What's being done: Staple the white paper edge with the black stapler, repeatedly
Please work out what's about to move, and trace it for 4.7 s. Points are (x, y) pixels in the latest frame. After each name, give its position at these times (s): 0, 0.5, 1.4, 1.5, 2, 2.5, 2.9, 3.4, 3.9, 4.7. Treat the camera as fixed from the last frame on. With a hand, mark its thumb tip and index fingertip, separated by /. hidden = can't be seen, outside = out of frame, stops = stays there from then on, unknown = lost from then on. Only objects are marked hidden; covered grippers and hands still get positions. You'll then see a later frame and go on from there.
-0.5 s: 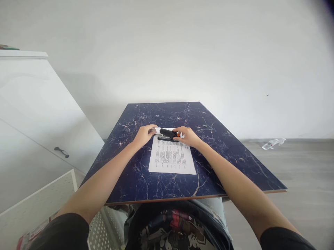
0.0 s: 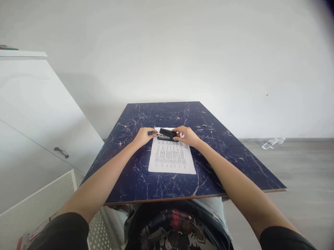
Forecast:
black stapler: (168, 134) (168, 134) (168, 134) (168, 134) (168, 134) (169, 135) (169, 135) (169, 134) (169, 135) (195, 137)
white printed paper sheets: (171, 151) (171, 151) (171, 151) (171, 151) (171, 151) (171, 151) (171, 151) (171, 151) (174, 151) (201, 154)
left hand: (157, 135)/(158, 133) (156, 135)/(158, 134) (157, 135)/(158, 133) (157, 135)/(158, 133) (157, 136)/(159, 134) (150, 130)/(152, 132) (157, 135)/(158, 132) (160, 135)/(161, 134) (161, 135)/(160, 134) (158, 136)/(160, 136)
right hand: (174, 138)/(172, 132) (174, 138)/(171, 132) (174, 138)/(172, 132) (174, 138)/(172, 132) (174, 138)/(172, 132) (175, 141)/(172, 132) (174, 141)/(173, 132) (174, 141)/(173, 133) (171, 141)/(169, 132) (198, 142)/(196, 137)

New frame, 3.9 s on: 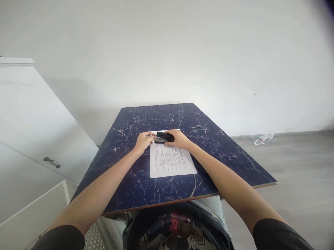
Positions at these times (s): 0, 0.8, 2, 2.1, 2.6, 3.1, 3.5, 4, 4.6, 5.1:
black stapler: (165, 138) (190, 138) (198, 138) (198, 139) (198, 139) (199, 137) (199, 138) (189, 138) (166, 136) (156, 138)
white printed paper sheets: (171, 153) (197, 155) (204, 154) (204, 154) (204, 154) (204, 154) (205, 154) (197, 155) (163, 154) (147, 155)
left hand: (156, 138)/(156, 137) (153, 139)/(156, 139) (159, 147)/(159, 151) (159, 147)/(159, 151) (159, 147)/(160, 151) (159, 147)/(159, 151) (159, 147)/(160, 152) (159, 145)/(161, 149) (184, 224)/(178, 220) (179, 224)/(184, 223)
right hand: (167, 143)/(164, 135) (193, 143)/(191, 139) (190, 141)/(188, 138) (191, 141)/(188, 138) (192, 141)/(187, 138) (203, 144)/(199, 138) (202, 144)/(199, 139) (192, 144)/(190, 140) (171, 144)/(168, 134) (161, 149)/(157, 136)

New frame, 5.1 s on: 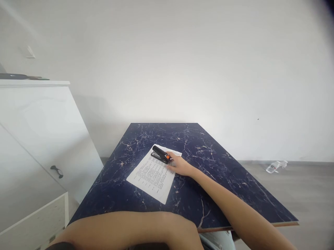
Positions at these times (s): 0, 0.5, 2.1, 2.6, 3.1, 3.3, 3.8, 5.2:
black stapler: (162, 155) (150, 155) (144, 155) (144, 155) (144, 155) (143, 156) hidden (190, 149)
white printed paper sheets: (156, 173) (148, 172) (142, 173) (142, 173) (142, 173) (142, 173) (142, 173) (171, 171)
small strip of staples: hidden hidden (184, 142) (148, 143) (143, 139) hidden hidden hidden
left hand: outside outside outside outside outside outside (154, 148)/(158, 151) (163, 167)/(153, 157)
right hand: (168, 167)/(164, 154) (157, 164)/(154, 153) (185, 142)/(184, 142) (148, 143)/(148, 143) (142, 141)/(142, 141) (136, 148)/(138, 146) (149, 154)/(148, 150) (191, 152)/(188, 147)

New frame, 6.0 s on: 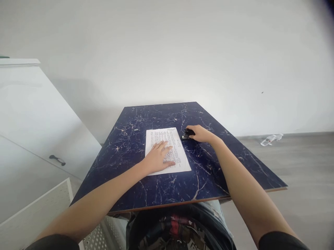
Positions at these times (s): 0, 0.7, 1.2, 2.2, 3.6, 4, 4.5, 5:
black stapler: (189, 134) (188, 135) (185, 136) (182, 138) (184, 135) stops
white printed paper sheets: (165, 150) (163, 149) (160, 146) (157, 146) (162, 149) stops
left hand: (175, 163)/(172, 147) (178, 167)/(178, 154) (174, 159)/(175, 149) (168, 161)/(177, 152) (178, 171)/(182, 163) stops
right hand: (191, 136)/(185, 132) (190, 137)/(185, 134) (187, 138)/(181, 135) (182, 141)/(177, 139) (184, 138)/(179, 136) (184, 137)/(179, 134) stops

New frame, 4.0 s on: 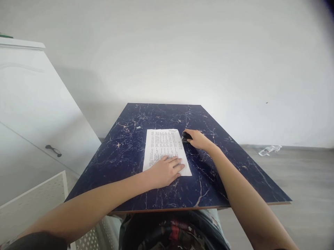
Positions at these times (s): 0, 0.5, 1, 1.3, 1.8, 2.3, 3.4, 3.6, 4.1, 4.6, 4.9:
black stapler: (187, 137) (188, 136) (186, 137) (186, 138) (185, 137) (184, 140) (191, 136) (194, 136) (195, 133) (174, 136) (172, 139)
white printed paper sheets: (165, 150) (165, 150) (165, 150) (165, 150) (165, 150) (165, 150) (165, 150) (165, 150) (166, 149) (169, 147) (171, 147)
left hand: (180, 175)/(185, 166) (180, 175)/(186, 167) (180, 175)/(186, 167) (180, 175)/(185, 167) (180, 175)/(185, 167) (180, 175)/(184, 167) (180, 175)/(185, 167) (180, 175)/(185, 167) (177, 169)/(179, 165) stops
right hand: (189, 139)/(183, 136) (188, 139)/(183, 136) (189, 140)/(182, 136) (189, 140)/(182, 136) (188, 141)/(183, 137) (188, 142)/(183, 137) (197, 140)/(189, 133) (200, 139)/(193, 132) (199, 137)/(196, 132) (175, 140)/(174, 134) (174, 142)/(172, 136)

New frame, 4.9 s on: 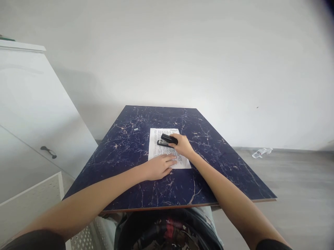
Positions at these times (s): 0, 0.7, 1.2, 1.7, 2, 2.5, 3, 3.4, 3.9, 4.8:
black stapler: (168, 140) (169, 142) (169, 142) (169, 142) (168, 142) (169, 141) (161, 140) (162, 140) (164, 137) (167, 140)
left hand: (172, 169)/(179, 163) (150, 135)/(153, 137) (138, 133)/(143, 132) (140, 133)/(144, 133) (140, 134)/(144, 133) (138, 131)/(142, 130) (141, 130)/(149, 132) (144, 131)/(151, 133) (148, 135)/(149, 135) (159, 149)/(157, 148)
right hand: (170, 143)/(168, 137) (179, 135)/(174, 137) (178, 139)/(173, 138) (177, 139)/(172, 139) (175, 137)/(175, 138) (172, 145)/(172, 140) (172, 144)/(164, 141) (172, 145)/(164, 143) (175, 140)/(170, 137) (168, 145)/(171, 140)

